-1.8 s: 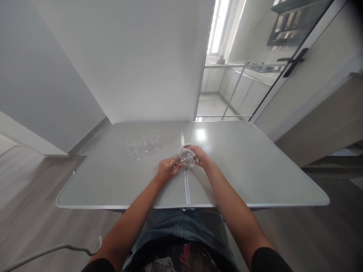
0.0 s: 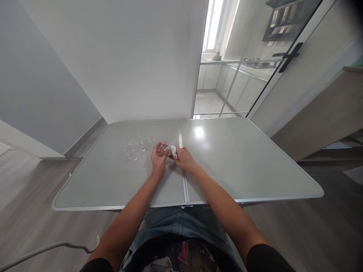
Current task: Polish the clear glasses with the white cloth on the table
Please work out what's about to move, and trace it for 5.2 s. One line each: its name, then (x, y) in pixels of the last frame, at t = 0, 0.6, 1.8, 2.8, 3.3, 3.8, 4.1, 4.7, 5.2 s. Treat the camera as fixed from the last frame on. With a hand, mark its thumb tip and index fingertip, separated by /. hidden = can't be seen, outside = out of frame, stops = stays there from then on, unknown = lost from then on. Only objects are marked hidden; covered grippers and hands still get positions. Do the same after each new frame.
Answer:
white cloth: (174, 152) (173, 152) (175, 155) (176, 156) (175, 155) (172, 155) (182, 145) (173, 150) (174, 148)
left hand: (167, 150)/(161, 143) (166, 150)/(160, 142) (164, 150)/(165, 143) (161, 150)/(164, 143) (161, 150)/(163, 143) (161, 150)/(162, 143) (158, 149)/(158, 141) (158, 150)/(152, 140) (170, 151)/(165, 148)
right hand: (168, 157)/(171, 154) (171, 158)/(173, 156) (170, 158)/(173, 158) (172, 153)/(172, 158) (171, 152)/(171, 157) (168, 154)/(171, 158) (183, 140)/(180, 144) (177, 152)/(177, 150) (174, 146)/(172, 146)

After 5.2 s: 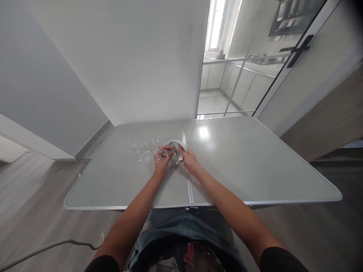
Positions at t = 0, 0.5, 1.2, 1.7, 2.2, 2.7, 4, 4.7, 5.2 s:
white cloth: (178, 149) (178, 149) (178, 150) (179, 153) (179, 151) (177, 153) (177, 146) (175, 150) (178, 161)
left hand: (174, 152)/(169, 148) (175, 153)/(173, 152) (173, 151)/(171, 150) (171, 150)/(169, 149) (173, 151)/(171, 150) (172, 150)/(170, 150) (174, 151)/(172, 150) (172, 150)/(169, 151) (177, 154)/(173, 155)

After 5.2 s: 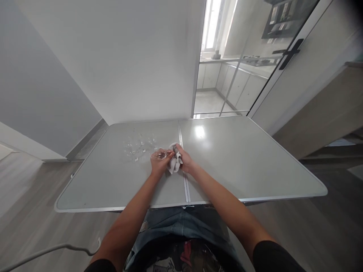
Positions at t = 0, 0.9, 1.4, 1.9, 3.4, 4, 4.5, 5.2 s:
white cloth: (175, 160) (175, 160) (181, 149) (178, 149) (176, 142) (183, 148) (186, 150) (179, 163)
large clear wine glass: (162, 156) (162, 155) (162, 154) (180, 162) hidden (181, 151) (185, 151) (182, 143)
left hand: (174, 153)/(171, 154) (173, 153)/(169, 154) (172, 152)/(168, 153) (185, 166)/(184, 165) (176, 161)/(174, 163) (177, 159)/(178, 162) (179, 157)/(180, 164) (173, 155)/(179, 153)
right hand: (177, 144)/(171, 152) (176, 145)/(176, 156) (183, 142)/(182, 149) (188, 138)/(176, 143) (170, 154)/(167, 152) (187, 139)/(186, 146) (184, 143)/(182, 144) (173, 152)/(174, 146)

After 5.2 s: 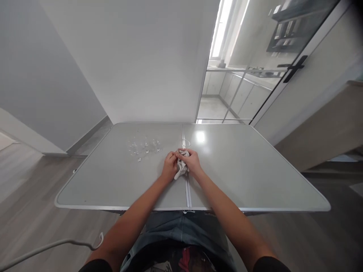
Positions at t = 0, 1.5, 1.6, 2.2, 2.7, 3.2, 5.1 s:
white cloth: (181, 166) (200, 157) (204, 159) (240, 175) (191, 154) (189, 169) (193, 168)
large clear wine glass: (185, 147) (197, 140) stops
small clear stemmed glass: (157, 144) (157, 144) (157, 144) (154, 142) (180, 161) (185, 170) (181, 170)
left hand: (176, 157)/(182, 156) (165, 154)/(160, 151) (164, 154)/(157, 150) (164, 145)/(155, 142) (178, 166)/(175, 157) (181, 175)/(181, 166) (184, 176)/(181, 166)
right hand: (177, 154)/(177, 149) (200, 145)/(203, 145) (208, 147)/(208, 152) (244, 175)/(245, 173) (194, 167)/(195, 161) (193, 178)/(187, 163) (196, 175)/(192, 150)

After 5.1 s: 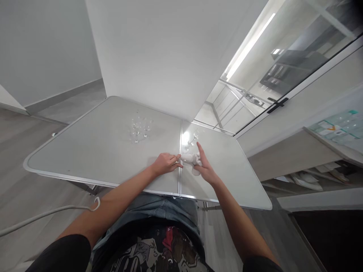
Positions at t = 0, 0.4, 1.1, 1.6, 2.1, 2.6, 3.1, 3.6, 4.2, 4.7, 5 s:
white cloth: (193, 160) (193, 156) (189, 155) (191, 151) (185, 156) (189, 161) (172, 152) (190, 143) (182, 150) (186, 151) (193, 138)
small clear stemmed glass: (186, 159) (186, 155) (184, 157) (183, 153) (182, 157) (186, 158) (179, 157) (179, 153) (180, 153) (182, 151) (178, 150)
left hand: (181, 166)/(180, 156) (180, 162)/(179, 154) (180, 162)/(178, 154) (179, 159)/(177, 153) (181, 163)/(179, 155) (181, 163)/(180, 163) (181, 162)/(179, 159) (177, 152)/(178, 154) (177, 159)/(178, 159) (178, 154)/(179, 151) (176, 150)/(177, 151)
right hand: (195, 167)/(196, 144) (195, 164)/(195, 142) (194, 162)/(187, 143) (195, 159)/(190, 141) (194, 164)/(186, 147) (196, 157)/(190, 149) (184, 164)/(177, 163) (190, 152)/(191, 140) (178, 146)/(179, 152) (191, 144)/(185, 144) (180, 151)/(185, 139)

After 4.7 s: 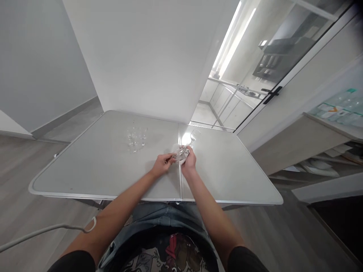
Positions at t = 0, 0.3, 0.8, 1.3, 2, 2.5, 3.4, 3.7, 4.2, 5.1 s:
white cloth: (184, 155) (188, 142) (177, 155) (178, 154) (181, 158) (180, 154) (174, 156) (183, 153) (167, 156) (166, 166)
small clear stemmed glass: (180, 155) (175, 155) (175, 156) (175, 158) hidden hidden hidden (180, 154) (169, 146) (162, 148)
left hand: (175, 158)/(177, 156) (173, 156)/(175, 156) (175, 160)/(173, 164) (175, 161)/(176, 158) (173, 161)/(174, 159) (176, 160)/(174, 166) (173, 163)/(172, 165) (175, 161)/(174, 163) (167, 152)/(169, 155) (164, 152)/(165, 144)
right hand: (187, 147)/(182, 147) (177, 156)/(181, 143) (176, 157)/(171, 156) (179, 155)/(175, 153) (175, 152)/(180, 157) (180, 148)/(178, 148) (172, 152)/(177, 157) (179, 145)/(174, 150) (167, 151)/(165, 149) (165, 158)/(163, 158)

